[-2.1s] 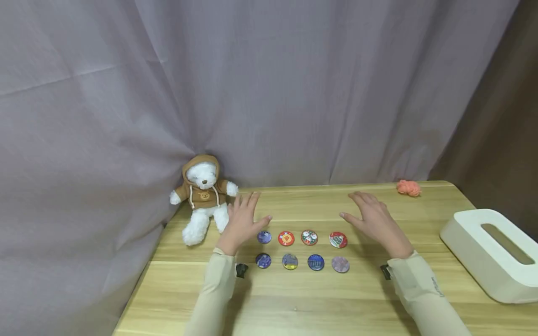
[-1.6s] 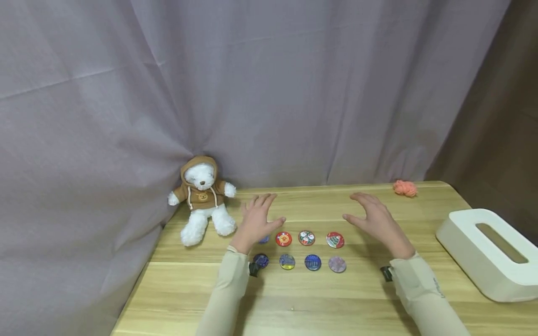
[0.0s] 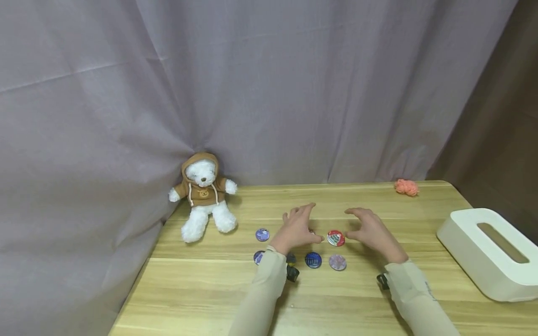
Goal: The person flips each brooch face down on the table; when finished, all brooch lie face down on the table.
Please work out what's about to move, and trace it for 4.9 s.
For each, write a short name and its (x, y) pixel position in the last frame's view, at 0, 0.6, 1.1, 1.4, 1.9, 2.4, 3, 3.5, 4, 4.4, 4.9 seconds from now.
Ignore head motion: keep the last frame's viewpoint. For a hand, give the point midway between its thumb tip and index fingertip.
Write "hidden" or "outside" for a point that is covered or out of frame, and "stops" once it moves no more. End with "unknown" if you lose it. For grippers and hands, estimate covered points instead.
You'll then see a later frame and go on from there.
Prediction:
left hand: (327, 219) (338, 231) (343, 235) (341, 237) (341, 240) (342, 241) (341, 239) (341, 233) stops
right hand: (353, 221) (349, 232) (349, 236) (347, 237) (348, 240) (346, 239) (348, 239) (349, 233) stops

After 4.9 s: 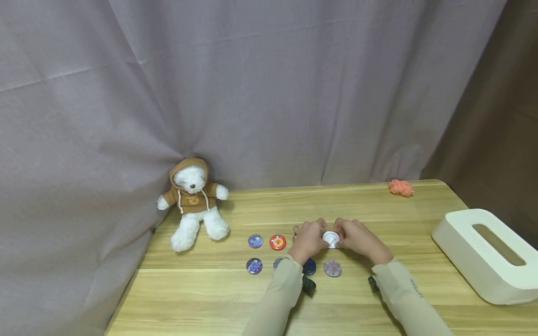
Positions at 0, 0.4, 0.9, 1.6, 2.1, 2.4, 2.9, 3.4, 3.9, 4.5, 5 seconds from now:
left hand: (336, 237) (336, 241) (333, 241) (318, 228) (308, 235) (304, 239) (303, 242) (305, 240) (306, 236) stops
right hand: (344, 239) (342, 240) (341, 237) (323, 228) (314, 235) (313, 240) (314, 243) (315, 243) (316, 237) stops

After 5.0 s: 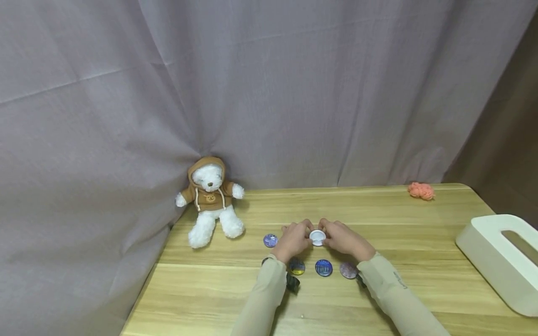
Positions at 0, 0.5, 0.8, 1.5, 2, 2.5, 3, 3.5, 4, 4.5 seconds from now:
left hand: (321, 236) (320, 238) (321, 237) (319, 238) (309, 227) (299, 234) (297, 242) (297, 246) (298, 244) (296, 239)
right hand: (329, 236) (329, 237) (329, 238) (329, 238) (320, 228) (309, 235) (308, 244) (308, 243) (306, 243) (306, 239)

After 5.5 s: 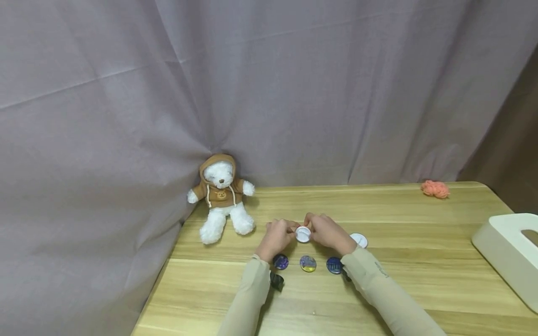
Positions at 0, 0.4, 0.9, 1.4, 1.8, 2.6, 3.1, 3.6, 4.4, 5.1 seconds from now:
left hand: (308, 230) (308, 234) (306, 235) (305, 235) (300, 232) (283, 236) (284, 239) (285, 240) (285, 236) (286, 231)
right hand: (317, 231) (316, 233) (316, 234) (316, 236) (306, 227) (293, 240) (294, 240) (295, 240) (297, 234) (294, 232)

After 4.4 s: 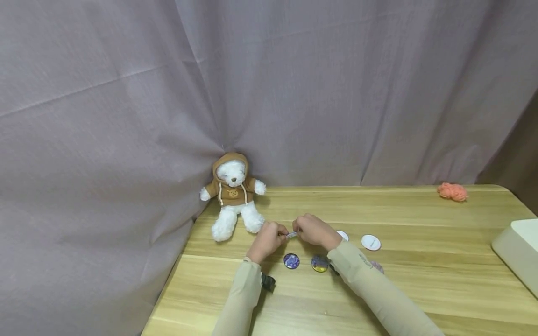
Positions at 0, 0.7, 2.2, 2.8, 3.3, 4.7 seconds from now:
left hand: (296, 236) (297, 231) (298, 240) (295, 241) (296, 254) (296, 263)
right hand: (308, 234) (305, 232) (306, 237) (303, 240) (307, 258) (306, 263)

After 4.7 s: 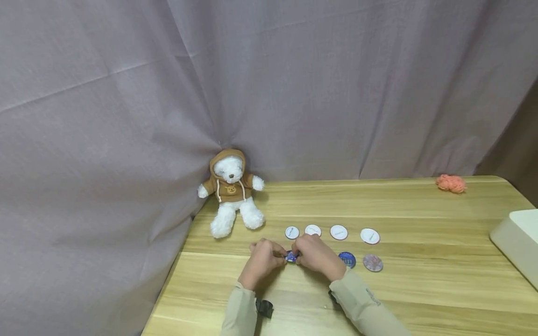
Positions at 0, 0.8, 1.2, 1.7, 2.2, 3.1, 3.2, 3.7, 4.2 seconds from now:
left hand: (295, 258) (295, 250) (295, 249) (296, 253) (297, 253) (298, 250) (300, 249) (314, 252) (321, 257)
right hand: (305, 258) (306, 252) (305, 250) (306, 249) (306, 250) (308, 247) (309, 245) (321, 246) (331, 259)

